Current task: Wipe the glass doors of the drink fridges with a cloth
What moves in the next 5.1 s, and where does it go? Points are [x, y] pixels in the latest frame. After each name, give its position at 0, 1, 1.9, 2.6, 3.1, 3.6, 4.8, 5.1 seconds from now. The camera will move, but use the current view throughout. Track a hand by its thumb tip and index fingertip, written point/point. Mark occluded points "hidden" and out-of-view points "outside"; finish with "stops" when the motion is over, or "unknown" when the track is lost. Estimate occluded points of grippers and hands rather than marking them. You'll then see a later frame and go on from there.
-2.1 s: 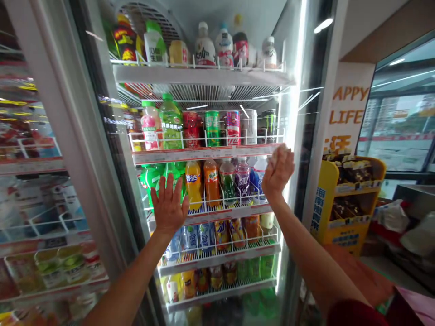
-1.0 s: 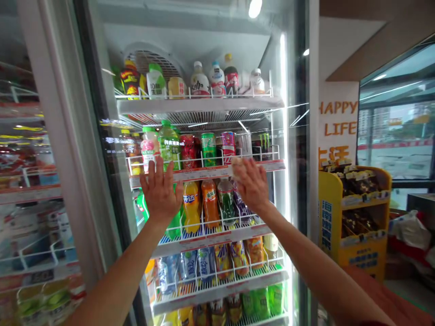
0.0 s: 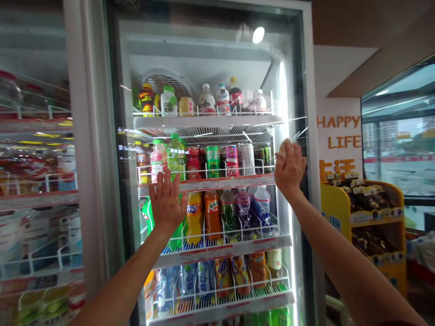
small off-white cloth: [286, 149] [269, 136] [204, 143] [208, 140] [206, 157] [194, 157] [234, 157] [227, 157]
left hand: [186, 193]/[179, 173] [175, 189]/[168, 170] [156, 177]/[144, 158] [156, 178]/[145, 160] [155, 186]/[146, 166] [159, 190]/[154, 171] [235, 167]/[234, 158] unknown
right hand: [273, 159]/[279, 144] [255, 146]/[261, 131] [209, 158]/[200, 144] [210, 163]/[205, 146] [211, 175]/[204, 159] [198, 171]/[194, 149] [259, 158]/[257, 141] [268, 149]/[269, 133]

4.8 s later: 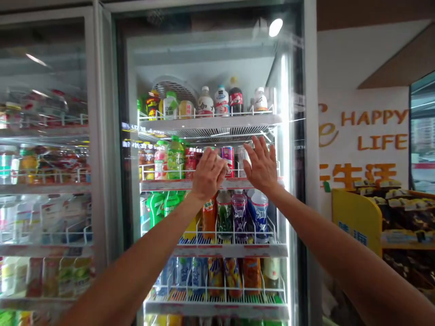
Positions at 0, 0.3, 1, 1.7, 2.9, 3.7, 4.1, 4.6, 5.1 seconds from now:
small off-white cloth: [219, 159] [211, 159] [192, 159] [175, 156] [193, 152] [142, 152] [165, 157] [147, 163] [137, 168]
right hand: [244, 161]/[242, 144] [255, 153]/[257, 135] [257, 153]/[258, 138] [257, 154]/[258, 139] [257, 155]/[258, 139] [257, 154]/[258, 141] [256, 154]/[258, 141] [258, 154]/[258, 140] [252, 164]/[259, 144]

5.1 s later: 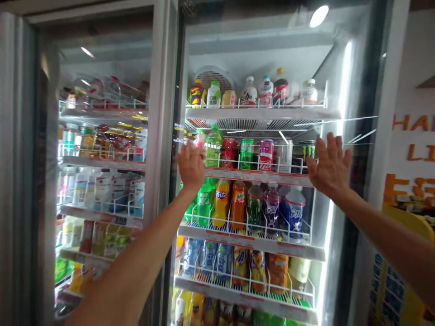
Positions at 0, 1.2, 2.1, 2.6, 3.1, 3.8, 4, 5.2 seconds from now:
small off-white cloth: [195, 149] [259, 204] [248, 185] [222, 166] [199, 164] [259, 197] [229, 174] [253, 166]
left hand: [212, 164]/[216, 155] [251, 209]/[260, 205] [240, 187]/[249, 176] [223, 176]/[226, 164] [212, 180]/[209, 164] [244, 199]/[255, 189] [229, 181]/[232, 168] unknown
right hand: [308, 157]/[319, 137] [318, 166]/[317, 148] [320, 167]/[318, 148] [320, 166]/[317, 152] [320, 167]/[317, 153] [320, 167]/[317, 153] [320, 167]/[318, 153] [269, 179]/[267, 163]

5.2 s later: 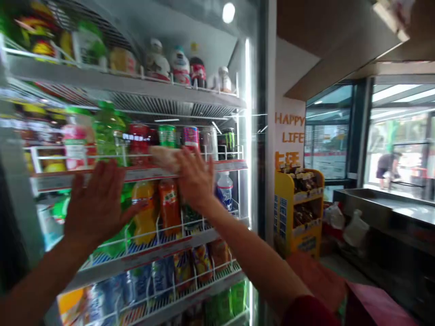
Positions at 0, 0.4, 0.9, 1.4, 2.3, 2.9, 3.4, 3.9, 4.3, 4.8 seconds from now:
small off-white cloth: [167, 158] [154, 164] [162, 192] [169, 240] [213, 231] [215, 248] [96, 320] outside hidden hidden
right hand: [189, 172]/[185, 154] [169, 182]/[163, 163] [184, 206]/[171, 190] [192, 245]/[175, 239] [225, 240]/[213, 236] [226, 255]/[211, 256] [137, 293]/[90, 316] [57, 319]/outside unknown

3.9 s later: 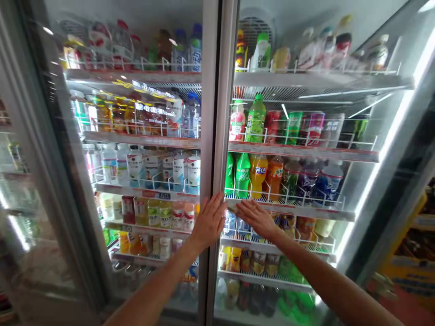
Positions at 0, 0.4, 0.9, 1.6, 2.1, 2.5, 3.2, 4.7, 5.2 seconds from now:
small off-white cloth: [233, 206] [215, 147] [148, 170] [106, 92] [88, 95] [49, 97] [51, 137] [88, 128] [69, 125]
left hand: [223, 216]/[229, 201] [177, 188]/[179, 173] [126, 168]/[123, 153] [91, 146]/[74, 129] [88, 147]/[73, 131] [55, 140]/[32, 123] [46, 147]/[36, 133] [87, 132]/[88, 127] [74, 129]/[73, 118]
right hand: [249, 212]/[235, 207] [223, 163]/[213, 148] [170, 174]/[150, 164] [117, 111]/[108, 97] [105, 111]/[93, 98] [67, 115]/[52, 103] [71, 142]/[51, 134] unknown

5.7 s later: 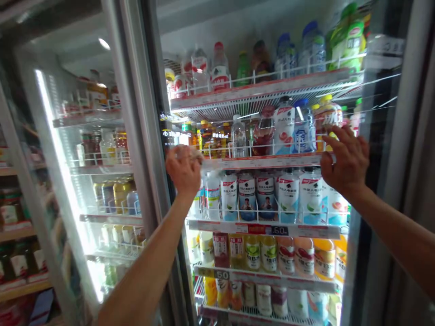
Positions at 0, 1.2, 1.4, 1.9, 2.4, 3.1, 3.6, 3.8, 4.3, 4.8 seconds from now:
small off-white cloth: [190, 154] [258, 163] [216, 151] [233, 145] [244, 144] [180, 149] [192, 147] [262, 194] [259, 184] [287, 180]
left hand: [208, 164]/[203, 150] [246, 177]/[253, 164] [222, 168]/[223, 155] [235, 156]/[236, 142] [241, 156]/[243, 143] [192, 161]/[187, 146] [203, 162]/[200, 145] [243, 198]/[257, 189] [245, 194]/[257, 185] [272, 185]/[289, 178]
right hand: [325, 154]/[323, 137] [329, 153]/[328, 135] [330, 153]/[328, 135] [331, 152]/[329, 135] [331, 153]/[329, 136] [329, 152]/[329, 135] [330, 152]/[329, 135] [333, 152]/[329, 136] [337, 151]/[329, 139] [339, 151]/[330, 140]

